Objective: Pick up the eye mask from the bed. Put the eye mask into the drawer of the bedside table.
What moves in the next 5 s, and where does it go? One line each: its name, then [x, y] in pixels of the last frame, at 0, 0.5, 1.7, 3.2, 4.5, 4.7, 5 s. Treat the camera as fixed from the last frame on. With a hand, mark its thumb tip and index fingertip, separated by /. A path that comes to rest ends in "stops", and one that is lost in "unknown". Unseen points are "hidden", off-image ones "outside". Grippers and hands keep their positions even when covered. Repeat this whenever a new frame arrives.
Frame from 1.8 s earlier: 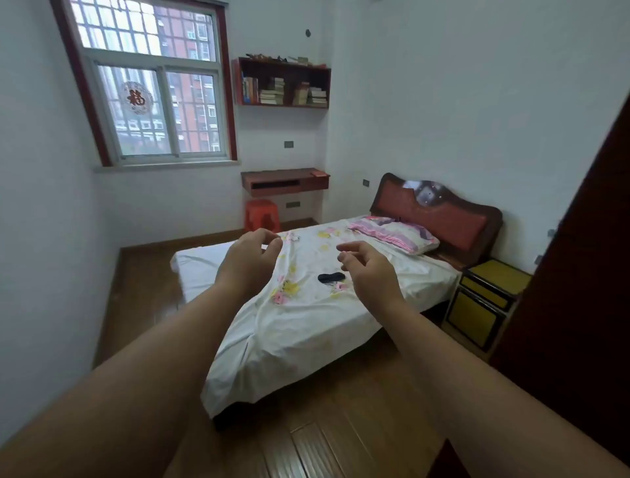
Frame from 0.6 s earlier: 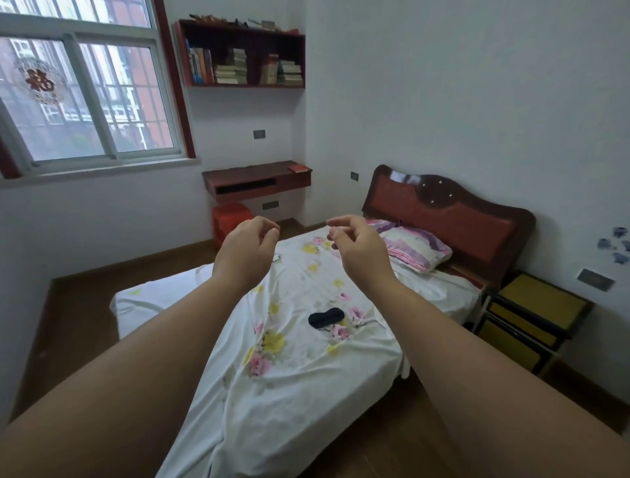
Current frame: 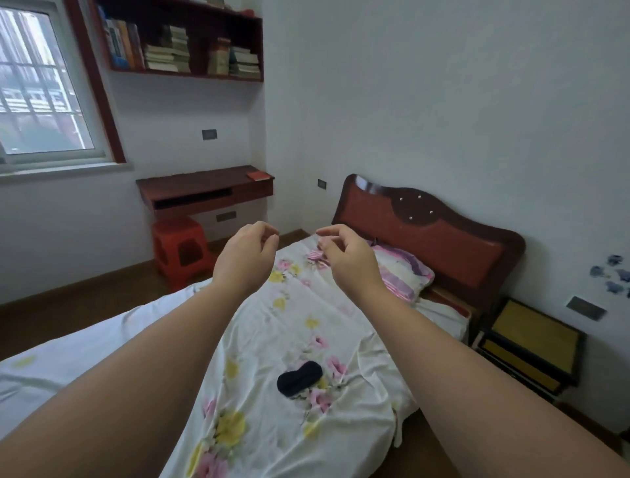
black and light blue eye mask: [299, 378] [299, 378] [300, 378] [303, 336] [303, 304] stops
left hand: [272, 234]/[276, 232] [291, 240]/[289, 241] [288, 365]/[281, 363] [286, 324]/[287, 327] [314, 281]/[306, 291] [304, 292]/[300, 293] [298, 296]/[300, 293]
right hand: [323, 238]/[317, 235] [312, 226]/[307, 225] [308, 354]/[303, 351] [318, 316]/[316, 319] [317, 297]/[307, 294] [318, 302]/[308, 294] [318, 297]/[313, 290]

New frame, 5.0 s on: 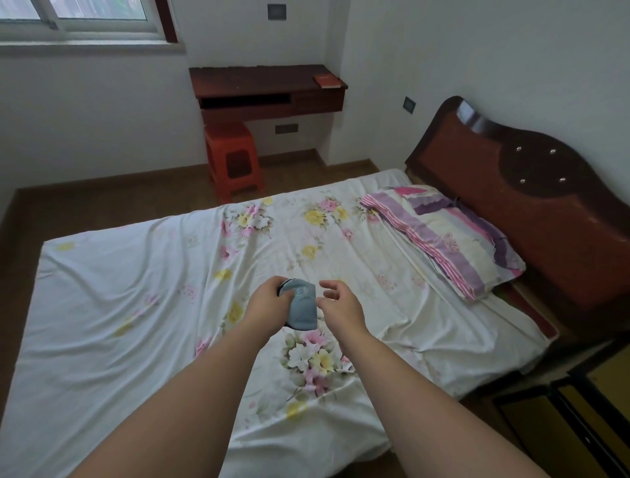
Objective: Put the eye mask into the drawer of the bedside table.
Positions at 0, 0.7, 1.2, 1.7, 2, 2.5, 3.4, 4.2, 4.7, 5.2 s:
black and light blue eye mask: [299, 305] [337, 335] [558, 415] outside outside outside outside outside [628, 425] [590, 437]
yellow and black bedside table drawer: [595, 422] [595, 422] [595, 422] [595, 422] [595, 422] [595, 422] [601, 432] [586, 433] [581, 441] [580, 444]
left hand: [289, 292]/[296, 287] [329, 329]/[333, 321] [561, 407]/[568, 399] outside outside outside [591, 419]/[585, 420] [579, 431]/[573, 423] [569, 441]/[564, 430] [559, 441]/[561, 433]
right hand: [320, 299]/[319, 283] [348, 329]/[350, 326] [588, 415]/[591, 415] outside outside outside outside outside outside [616, 438]/[614, 436]

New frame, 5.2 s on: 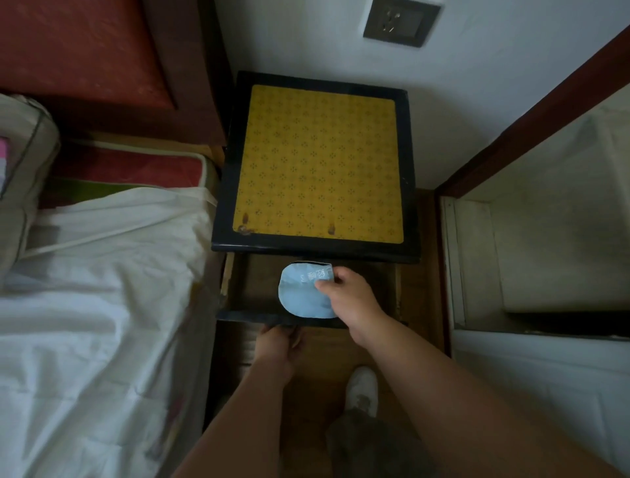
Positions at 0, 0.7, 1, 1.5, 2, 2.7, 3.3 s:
yellow and black bedside table drawer: [310, 301] [310, 308] [309, 309] [308, 310] [308, 310] [318, 265] [318, 262]
right hand: [319, 277]/[318, 269] [319, 274]/[321, 272] [322, 279]/[330, 269] [312, 293]/[310, 268] [356, 365]/[350, 363] [362, 279]/[358, 268] [371, 256]/[361, 257]

